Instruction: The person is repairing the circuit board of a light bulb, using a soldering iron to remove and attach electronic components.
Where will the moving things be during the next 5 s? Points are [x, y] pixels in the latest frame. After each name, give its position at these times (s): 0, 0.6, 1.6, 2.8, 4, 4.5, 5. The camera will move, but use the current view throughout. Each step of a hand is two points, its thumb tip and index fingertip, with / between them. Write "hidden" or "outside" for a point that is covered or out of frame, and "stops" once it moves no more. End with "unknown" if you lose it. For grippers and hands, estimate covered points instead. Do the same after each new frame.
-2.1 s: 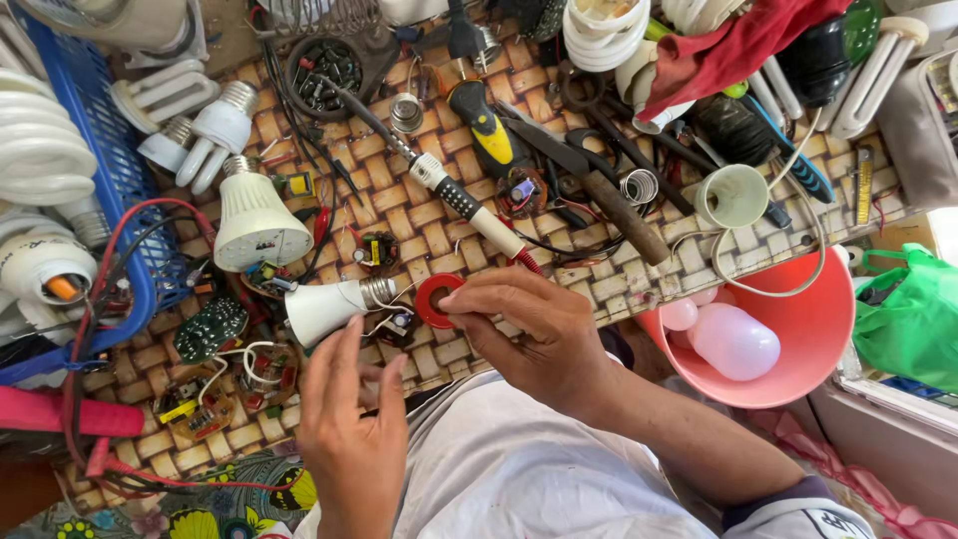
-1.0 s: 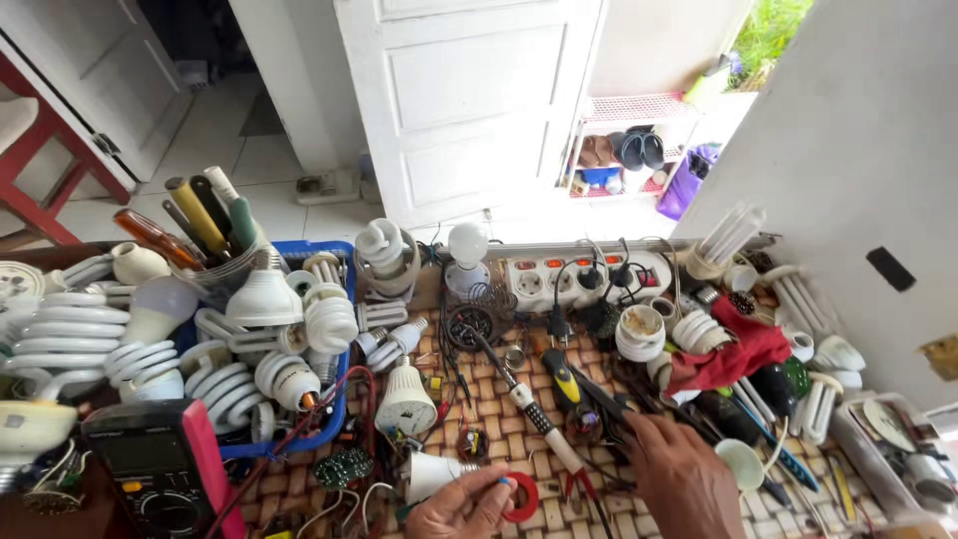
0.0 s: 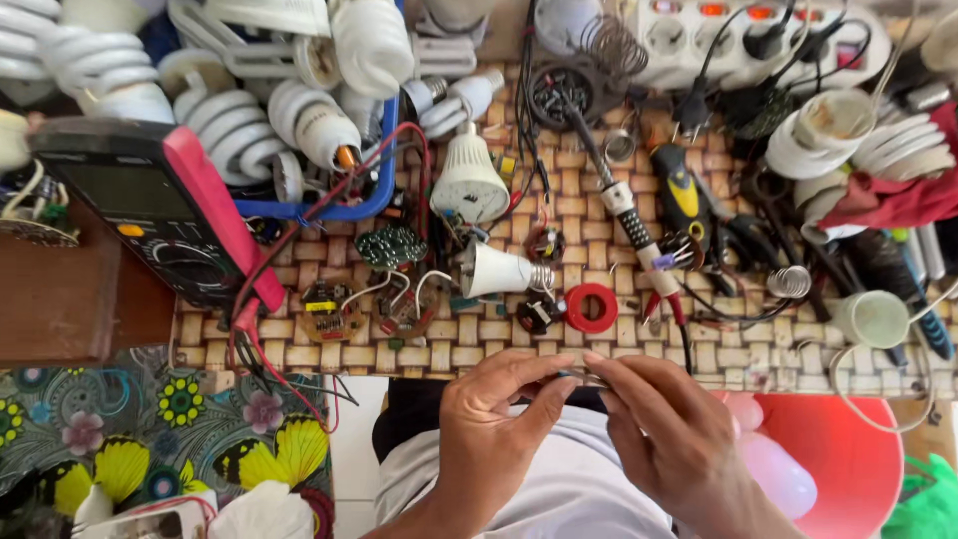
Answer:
knife with wooden handle: [591, 376] [528, 386] [531, 386] [527, 377] [555, 370] [551, 361] [542, 371]
tiny blue component: [570, 370] [529, 387] [525, 390] hidden [524, 378] [522, 384] hidden
left hand: [573, 383]/[574, 363] [529, 403]/[534, 379] [530, 409]/[529, 383] [532, 403]/[532, 380] [531, 395]/[528, 371] [534, 396]/[532, 388] [535, 401]/[535, 383]
right hand: [617, 398]/[597, 361] [564, 403]/[544, 371] [565, 405]/[547, 370] [558, 394]/[544, 359] [577, 389]/[560, 356] [573, 382]/[558, 344] [570, 390]/[552, 357]

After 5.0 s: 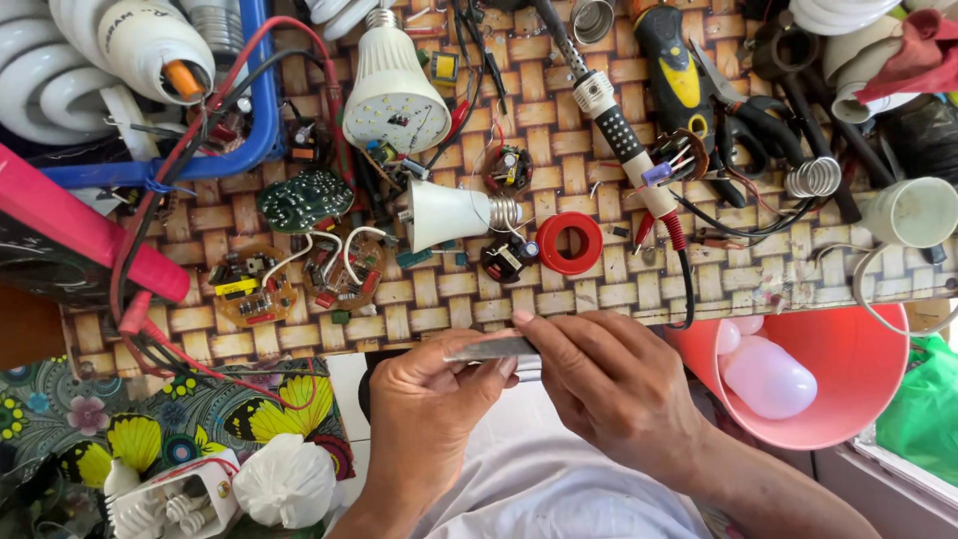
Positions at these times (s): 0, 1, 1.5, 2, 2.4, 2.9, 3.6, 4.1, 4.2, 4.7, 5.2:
knife with wooden handle: [506, 347] [522, 343] [513, 360] [505, 362] [500, 349] [503, 348] [770, 122] [744, 122] [773, 162] stops
tiny blue component: hidden hidden [505, 348] hidden hidden hidden [479, 325] [463, 313] [461, 306] [453, 288] [466, 310]
dark circuit board with white wires: [506, 258] [506, 258] [506, 258] [506, 258] [506, 258] [506, 258] [506, 258] [506, 258] [506, 258] [509, 261] [520, 295]
left hand: [512, 364]/[511, 342] [499, 356]/[499, 332] [501, 365]/[507, 334] [512, 368]/[516, 344] [506, 363]/[511, 337] [505, 357]/[509, 330] [479, 342]/[470, 317] [468, 322]/[456, 308] [462, 316]/[455, 301] [452, 296]/[444, 285] [466, 319]/[455, 307]
right hand: [550, 351]/[524, 316] [553, 348]/[525, 317] [554, 357]/[522, 329] [543, 361]/[527, 326] [535, 354]/[517, 313] [541, 352]/[520, 313] [798, 172]/[830, 111] [749, 163]/[777, 130] [682, 206]/[685, 188] [510, 265]/[507, 243] [534, 297]/[542, 288]

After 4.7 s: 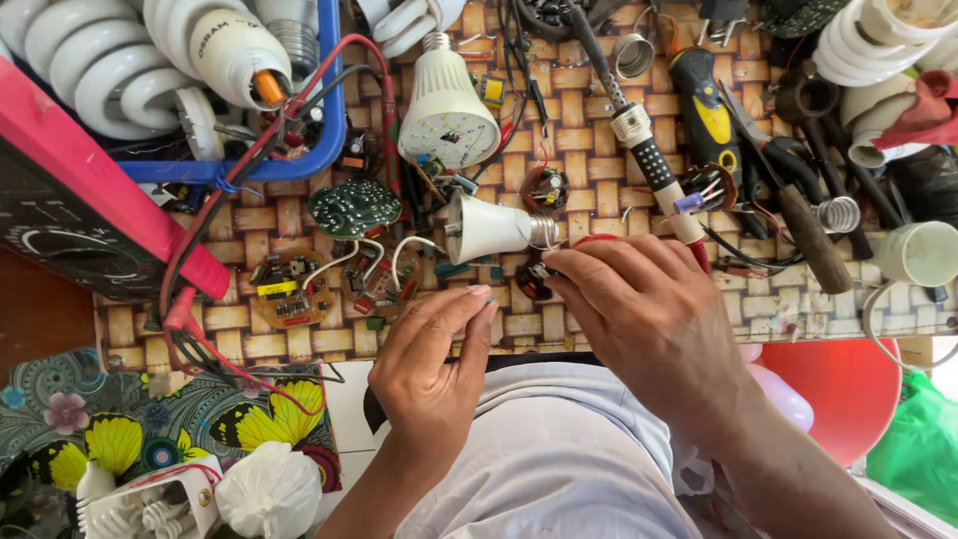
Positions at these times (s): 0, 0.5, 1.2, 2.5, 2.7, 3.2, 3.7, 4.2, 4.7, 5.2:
tiny blue component: [491, 299] [506, 321] [510, 326] [498, 313] [497, 312] [499, 312] [485, 307] [479, 301] [482, 300] [502, 303]
dark circuit board with white wires: [537, 277] [546, 308] [543, 313] [534, 336] [534, 338] [532, 338] [552, 324] [575, 317] [582, 316] [564, 313]
left hand: [488, 307]/[483, 296] [504, 330]/[496, 318] [515, 339]/[505, 321] [497, 330]/[488, 305] [494, 326]/[490, 305] [495, 323]/[493, 306] [484, 319]/[474, 303] [480, 314]/[469, 295] [483, 310]/[469, 291] [500, 319]/[492, 303]
right hand: [548, 281]/[548, 259] [570, 313]/[581, 304] [572, 336]/[589, 311] [591, 341]/[577, 317] [588, 348]/[577, 322] [579, 357]/[576, 324] [598, 334]/[581, 302] [573, 346]/[594, 281] [576, 346]/[600, 282] [548, 351]/[580, 284]

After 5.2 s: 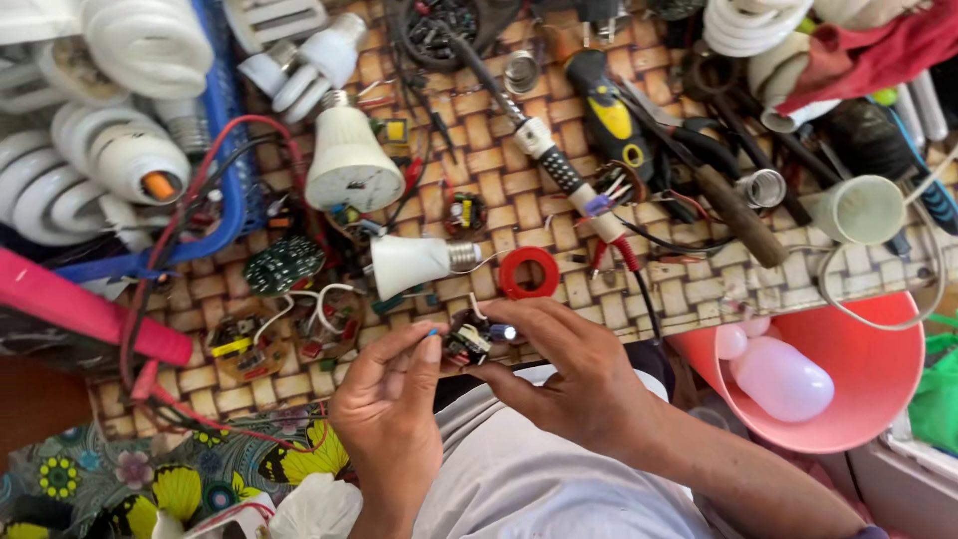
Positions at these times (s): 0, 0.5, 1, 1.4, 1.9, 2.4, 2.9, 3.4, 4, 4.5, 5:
tiny blue component: [434, 331] [392, 350] hidden hidden hidden hidden hidden hidden hidden hidden hidden
dark circuit board with white wires: [473, 337] [458, 342] [440, 326] stops
small white LED bulb housing: [415, 264] [415, 264] [415, 264] [415, 264] [412, 257] [434, 189] [317, 282] [270, 271] [361, 219] [238, 308] [238, 308]
left hand: [433, 346]/[425, 332] [395, 365]/[381, 352] [372, 369]/[363, 362] [360, 372]/[349, 361] [339, 346]/[325, 339] [312, 339]/[301, 329] [290, 376]/[270, 368] [277, 360]/[269, 351] [240, 378]/[214, 373] [228, 384]/[205, 376] [300, 375]/[283, 371]
right hand: [474, 372]/[486, 306] [453, 370]/[458, 319] [431, 363]/[433, 312] [466, 312]/[457, 297] [395, 308]/[390, 230] [383, 255]/[393, 158] [306, 321]/[251, 245] [285, 308]/[259, 269] [298, 280]/[297, 216] [252, 360]/[231, 319] [443, 242]/[438, 202]

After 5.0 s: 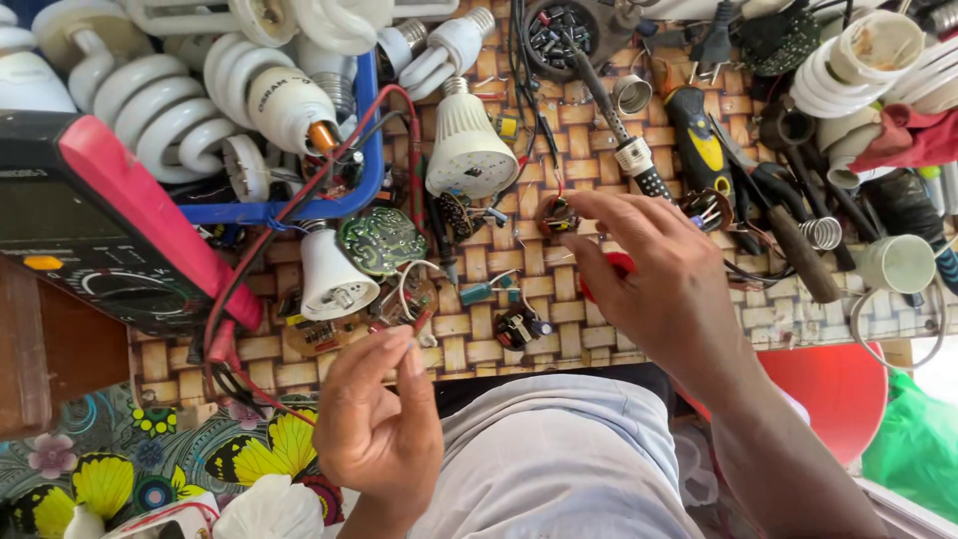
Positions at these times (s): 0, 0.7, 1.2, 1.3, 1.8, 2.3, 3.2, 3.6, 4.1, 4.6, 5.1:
tiny blue component: hidden [535, 307] [527, 290] [530, 289] [562, 272] hidden hidden hidden [550, 274] [509, 265] [592, 303]
small round circuit board with yellow transformer: [561, 216] [547, 282] [558, 281] [560, 280] [568, 235] [566, 243] stops
circuit board with purple capacitor: [704, 213] [704, 213] [704, 213] [704, 213] [704, 213] [704, 213] [704, 213] [704, 213] [701, 207] [696, 203] [683, 281]
left hand: [407, 351]/[398, 344] [533, 325]/[532, 306] [525, 310]/[517, 288] [527, 307]/[521, 285] [558, 281]/[555, 271] [637, 295]/[637, 278] [699, 321]/[697, 308] [632, 305]/[629, 294] [547, 288]/[542, 271] [508, 279]/[494, 261] [588, 323]/[588, 303]
right hand: [568, 238]/[571, 200] [602, 321]/[591, 312] [649, 368]/[602, 328] [651, 361]/[608, 322] [607, 274]/[594, 239] [698, 289]/[711, 259] [748, 320]/[766, 300] [764, 247]/[775, 230] [723, 212]/[726, 189] [713, 208]/[721, 191] [716, 303]/[715, 269]

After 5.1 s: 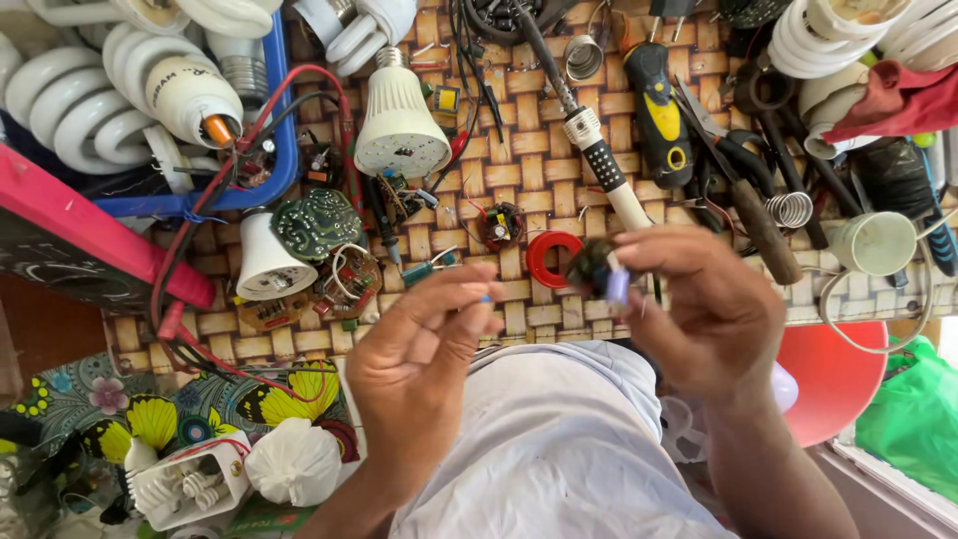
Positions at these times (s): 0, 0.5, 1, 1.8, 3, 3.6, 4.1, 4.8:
tiny blue component: [486, 298] [531, 306] [522, 287] [447, 255] [411, 299] [424, 299] [414, 295] [430, 319]
dark circuit board with white wires: [461, 304] [461, 304] [461, 304] [461, 304] [475, 303] [474, 310] [480, 285] [480, 309]
circuit board with purple capacitor: [602, 271] [565, 317] [551, 302] [703, 205] [689, 213] stops
left hand: [482, 318]/[482, 298] [523, 321]/[522, 308] [517, 303]/[510, 282] [445, 270]/[432, 253] [408, 312]/[403, 300] [421, 311]/[416, 299] [413, 305]/[407, 291] [429, 335]/[419, 311]
right hand: [622, 297]/[628, 261] [596, 341]/[594, 276] [565, 353]/[571, 267] [690, 216]/[728, 174] [486, 321]/[490, 299] [495, 332]/[503, 295] [508, 298]/[510, 267] [504, 344]/[505, 313]

